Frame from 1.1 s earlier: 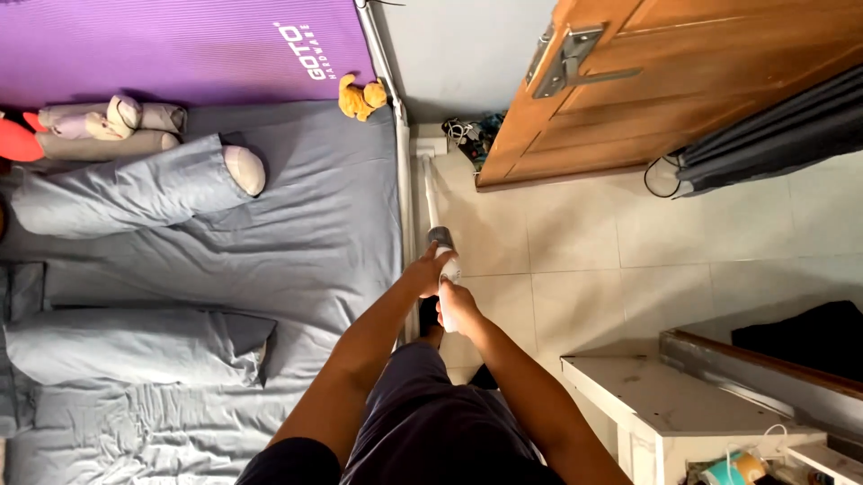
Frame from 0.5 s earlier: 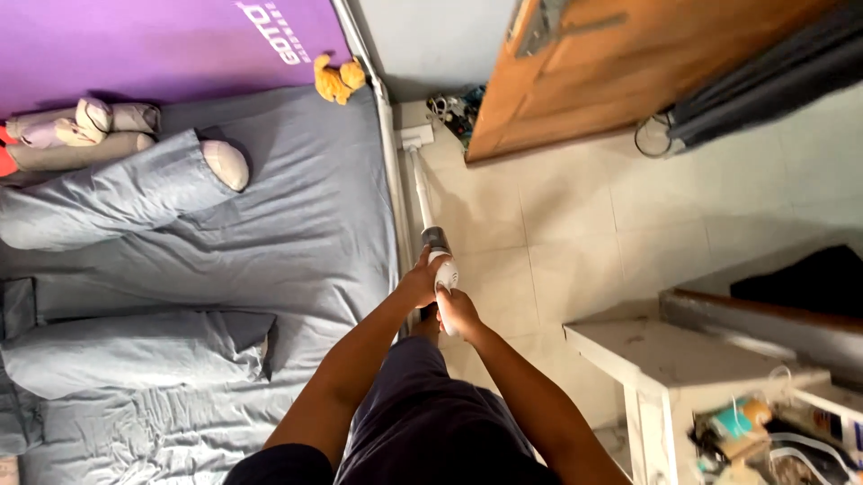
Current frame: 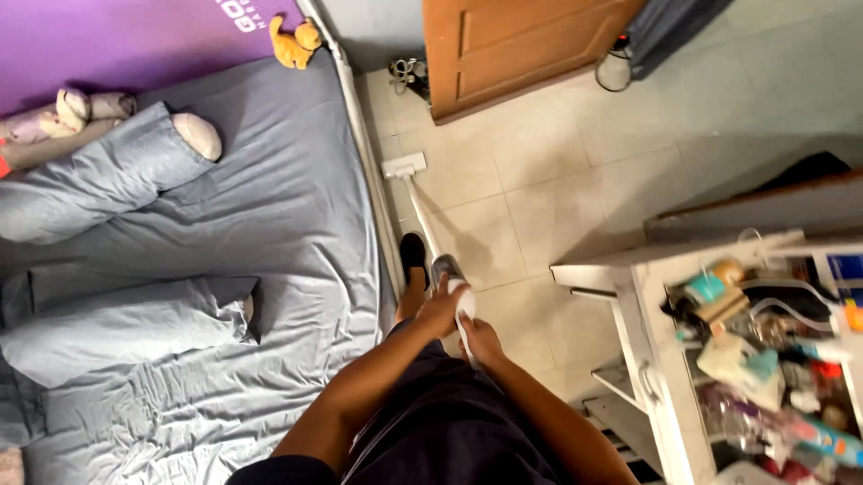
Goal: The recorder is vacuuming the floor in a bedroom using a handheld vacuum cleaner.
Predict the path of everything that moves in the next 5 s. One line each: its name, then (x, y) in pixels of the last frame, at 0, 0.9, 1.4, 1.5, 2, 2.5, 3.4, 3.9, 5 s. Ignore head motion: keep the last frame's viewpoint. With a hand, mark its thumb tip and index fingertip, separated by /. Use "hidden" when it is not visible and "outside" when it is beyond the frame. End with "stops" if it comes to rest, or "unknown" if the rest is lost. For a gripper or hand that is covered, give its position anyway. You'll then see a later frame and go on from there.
white stick vacuum cleaner: (444, 265) (462, 215) (502, 251) (508, 259) (545, 167) (554, 129) (589, 173) (504, 230) (535, 173)
left hand: (452, 320)/(468, 284) (460, 278)/(484, 244) (482, 316)/(518, 292) (488, 313)/(525, 292) (517, 224)/(553, 207) (511, 173)/(546, 166) (529, 190)/(569, 202) (446, 241)/(487, 252) (479, 142)/(507, 178)
right hand: (462, 312)/(458, 331) (471, 258)/(461, 280) (503, 306)/(486, 325) (509, 312)/(491, 331) (540, 206)/(517, 220) (528, 161)/(506, 172) (553, 189)/(527, 190) (445, 251)/(431, 259) (478, 151)/(465, 153)

